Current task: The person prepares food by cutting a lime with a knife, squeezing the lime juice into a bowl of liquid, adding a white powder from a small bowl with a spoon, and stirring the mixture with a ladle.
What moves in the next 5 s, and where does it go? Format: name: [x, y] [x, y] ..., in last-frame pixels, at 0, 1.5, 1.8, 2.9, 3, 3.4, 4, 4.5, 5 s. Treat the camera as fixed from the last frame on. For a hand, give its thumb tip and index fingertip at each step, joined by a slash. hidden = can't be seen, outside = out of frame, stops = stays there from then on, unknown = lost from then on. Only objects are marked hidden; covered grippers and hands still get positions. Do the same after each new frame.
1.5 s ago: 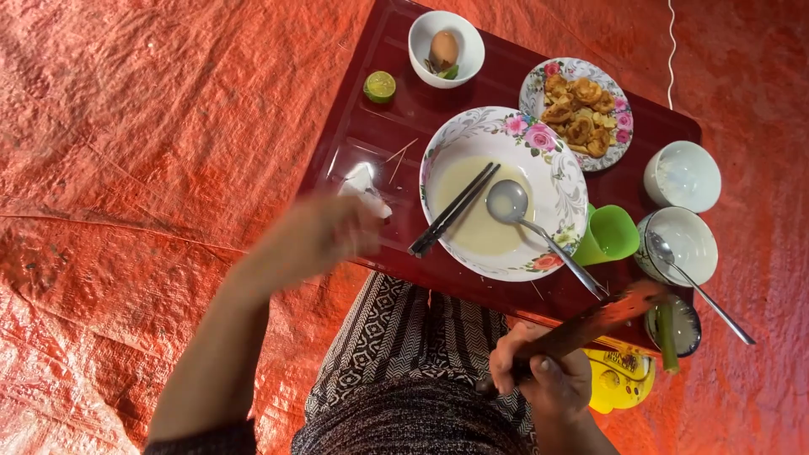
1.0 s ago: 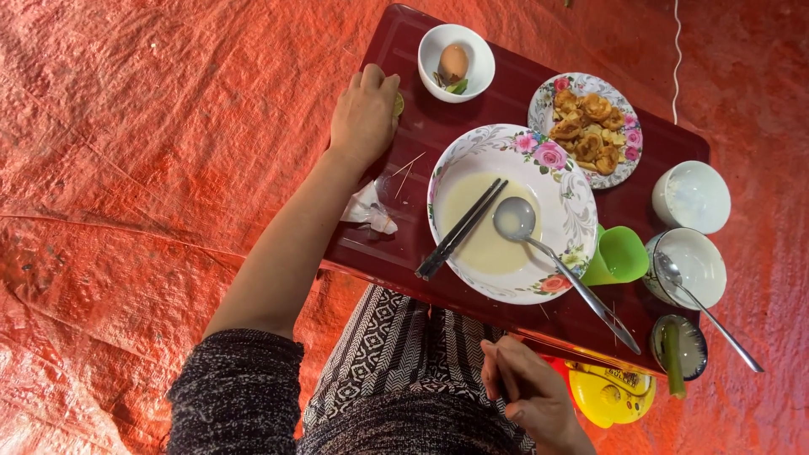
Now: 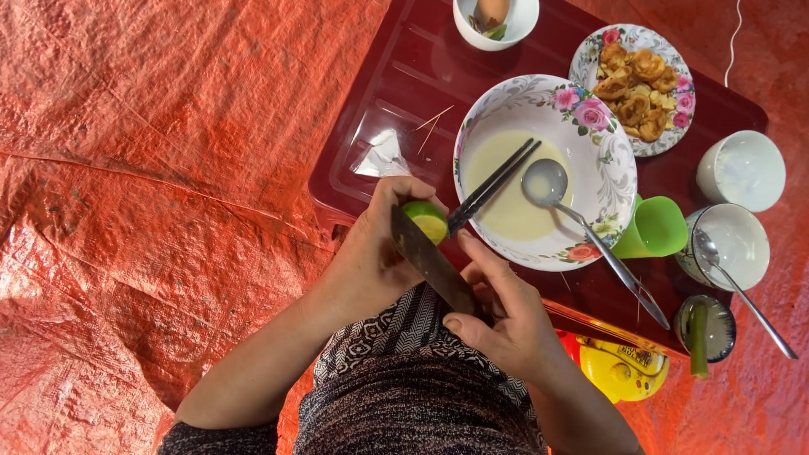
dark kitchen knife: [436, 268] [436, 269] [439, 271] [464, 264] [459, 270] [468, 266] [476, 260] [482, 260] [480, 275]
lime half: [426, 222] [439, 232] [446, 237] [474, 250] [463, 240] [481, 256] [498, 265] [498, 254] [492, 248]
left hand: [441, 262]/[431, 198] [421, 264]/[442, 204] [427, 273]/[449, 218] [465, 286]/[460, 229] [455, 271]/[450, 217] [468, 288]/[474, 240] [490, 291]/[503, 259] [498, 278]/[504, 255] [486, 274]/[504, 242]
right hand: [449, 319]/[459, 239] [449, 317]/[456, 256] [450, 320]/[463, 244] [476, 318]/[484, 247] [473, 326]/[481, 256] [481, 320]/[487, 246] [488, 316]/[499, 235] [491, 311]/[503, 242] [494, 324]/[512, 248]

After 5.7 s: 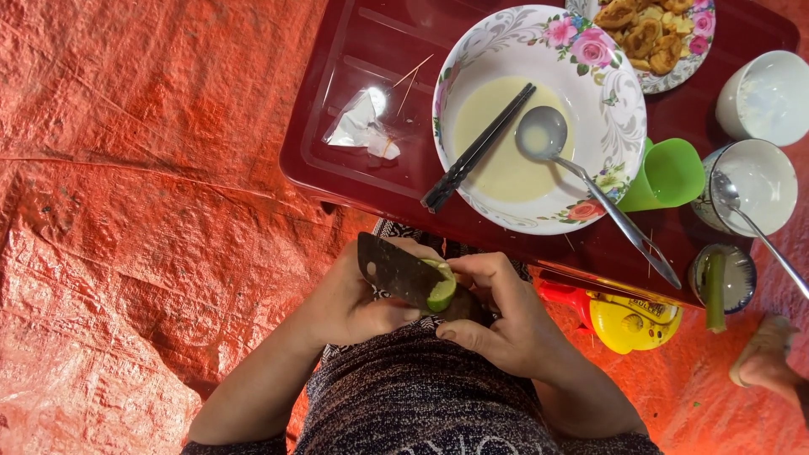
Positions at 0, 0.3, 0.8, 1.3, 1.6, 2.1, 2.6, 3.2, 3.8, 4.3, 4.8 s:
dark kitchen knife: [417, 281] [415, 285] [414, 280] [487, 240] [497, 213] [604, 156] [605, 116] [620, 142] outside outside outside
lime half: [432, 273] [427, 272] [446, 263] [466, 254] [474, 256] [405, 55] [395, 58] stops
small lime wedge: [441, 294] [438, 298] [431, 278] [494, 255] [483, 219] [589, 115] [578, 109] [555, 130] [536, 147] hidden hidden
left hand: [423, 312]/[445, 268] [394, 300]/[441, 271] [392, 298]/[438, 271] [439, 247]/[496, 232] [470, 260]/[490, 253] [408, 89]/[401, 38] [553, 123]/[576, 90] [550, 130]/[552, 145] [512, 162]/[513, 147] [508, 200]/[518, 196] [519, 202]/[525, 211]
right hand: [442, 330]/[452, 268] [447, 330]/[448, 265] [442, 325]/[447, 267] [510, 298]/[526, 221] [499, 267]/[509, 200] [590, 172]/[590, 134] [571, 165]/[599, 116] [580, 179]/[606, 113] [666, 35]/outside outside outside

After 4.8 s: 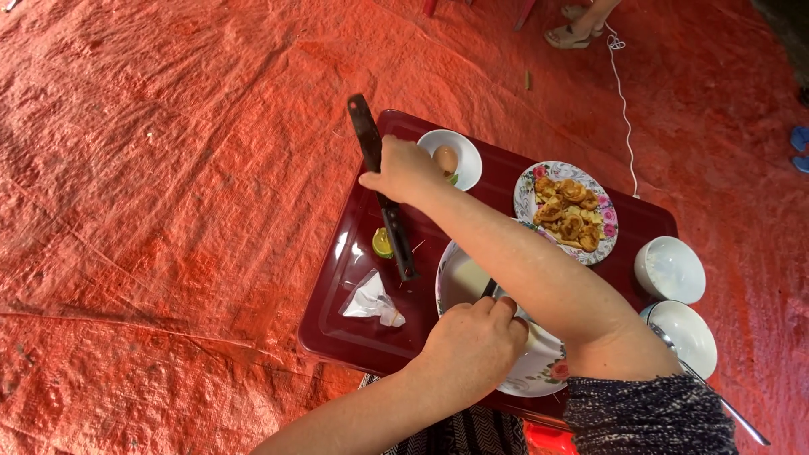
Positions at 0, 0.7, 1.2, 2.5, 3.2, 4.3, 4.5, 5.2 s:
dark kitchen knife: [383, 190] [408, 221] [418, 200] stops
small lime wedge: hidden hidden [512, 309] [533, 281] hidden hidden hidden hidden
left hand: [491, 334]/[497, 341] [485, 331]/[498, 331] [490, 310]/[490, 314] [516, 285]/[510, 275] [498, 293]/[513, 294] [509, 287]/[507, 298] [508, 287]/[505, 300] [511, 295]/[505, 305]
right hand: [366, 178]/[386, 167] [389, 209]/[396, 158] [423, 209]/[419, 192] [537, 287]/[536, 275] [536, 300]/[538, 297] [534, 301]/[532, 301] [534, 300]/[532, 304] [532, 304]/[534, 311]

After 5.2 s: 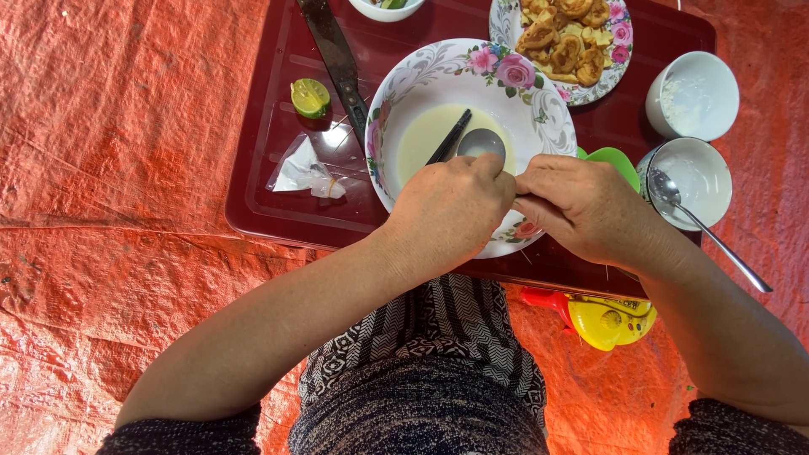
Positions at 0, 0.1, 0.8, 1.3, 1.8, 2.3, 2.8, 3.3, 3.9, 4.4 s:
small lime wedge: hidden hidden [487, 179] [444, 95] outside stops
metal ladle: [483, 147] [483, 147] [483, 147] [483, 147] [483, 147] [560, 226] [488, 199] [502, 244] [496, 192] [506, 160]
pair of black chopsticks: [449, 138] [449, 138] [449, 138] [449, 138] [449, 138] [421, 186] [364, 179] [357, 178] [345, 183] [344, 188]
large floral bowl: [470, 148] [470, 148] [470, 148] [470, 148] [470, 148] [479, 146] [453, 139] [427, 140] [410, 144] [417, 145]
left hand: [488, 186]/[480, 199] [476, 195]/[485, 204] [433, 262]/[445, 184] [399, 357]/[403, 343] [410, 297]/[336, 237] [417, 230]/[379, 183] [352, 220]/[339, 193] [354, 233]/[339, 209] [340, 225]/[333, 198] [339, 231]/[338, 201]
right hand: [514, 196]/[516, 205] [520, 197]/[519, 196] [523, 179]/[516, 173] outside [600, 328]/[618, 255] [591, 282]/[579, 267] [533, 267]/[521, 240] [573, 307]/[564, 269] [541, 200]/[536, 203] [526, 158]/[522, 164]

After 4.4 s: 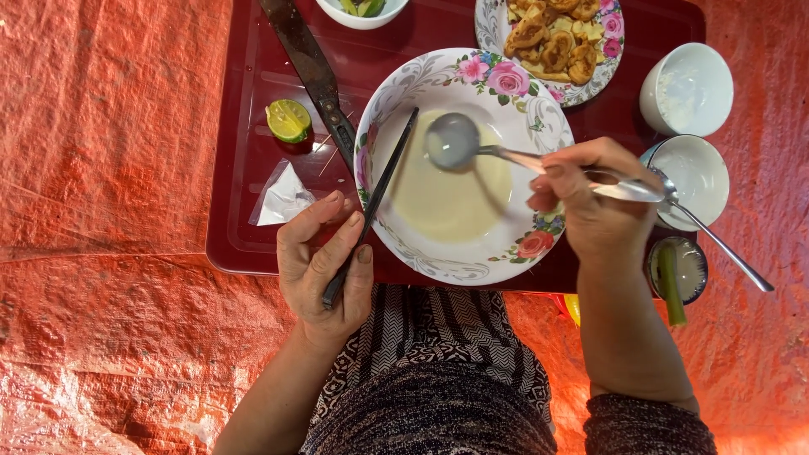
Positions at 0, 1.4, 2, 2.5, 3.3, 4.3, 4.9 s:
metal ladle: [531, 162] [543, 258] [525, 263] [518, 256] [478, 261] stops
pair of black chopsticks: [372, 205] [363, 214] [360, 215] [368, 214] [411, 224] [417, 227] [417, 230]
long metal spoon: [709, 231] [709, 231] [709, 231] [709, 231] [709, 231] [780, 264] [750, 156]
large floral bowl: [464, 167] [485, 171] [443, 173] [421, 186] [512, 208] [530, 211] [529, 216]
left hand: [362, 245]/[359, 216] [359, 258]/[350, 228] [360, 259]/[358, 230] [354, 247]/[337, 213] [398, 244]/[367, 192] [405, 250]/[373, 191] [409, 254]/[374, 191]
right hand: [546, 156]/[540, 160] [564, 292]/[559, 285] [545, 297]/[544, 285] [525, 292]/[528, 277] [592, 358]/[634, 328] outside [786, 179]/[772, 169]

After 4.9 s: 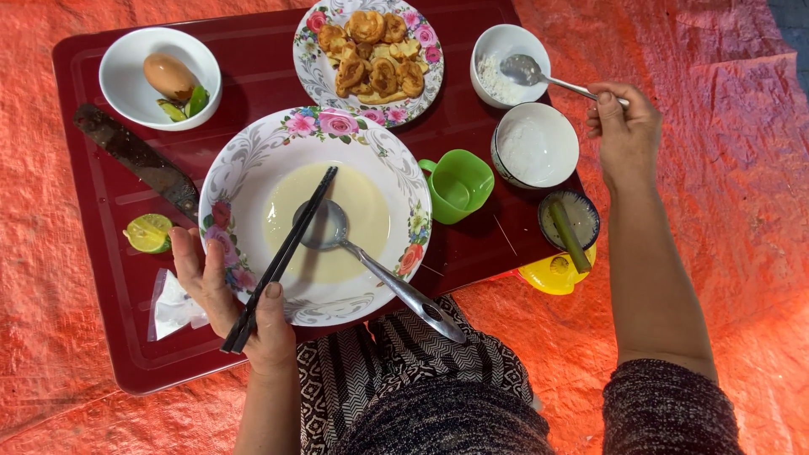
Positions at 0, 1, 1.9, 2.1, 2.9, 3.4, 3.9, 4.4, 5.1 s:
pair of black chopsticks: [281, 259] [275, 257] [264, 262] [262, 262] [263, 263] [270, 262] [274, 261] [280, 258] [282, 253]
long metal spoon: [565, 85] [567, 84] [440, 171] [440, 171] [443, 173] [566, 91] [560, 100] [576, 96] [575, 173]
large floral bowl: [315, 216] [310, 215] [300, 217] [299, 217] [299, 217] [305, 217] [311, 217] [315, 214] [316, 210]
right hand: [603, 93]/[589, 89] [625, 87]/[609, 89] [485, 172]/[469, 172] [486, 174]/[471, 172] [489, 169]/[475, 170] [641, 103]/[628, 108] [598, 108]/[587, 104] [620, 113]/[609, 103] [618, 191]/[604, 185]

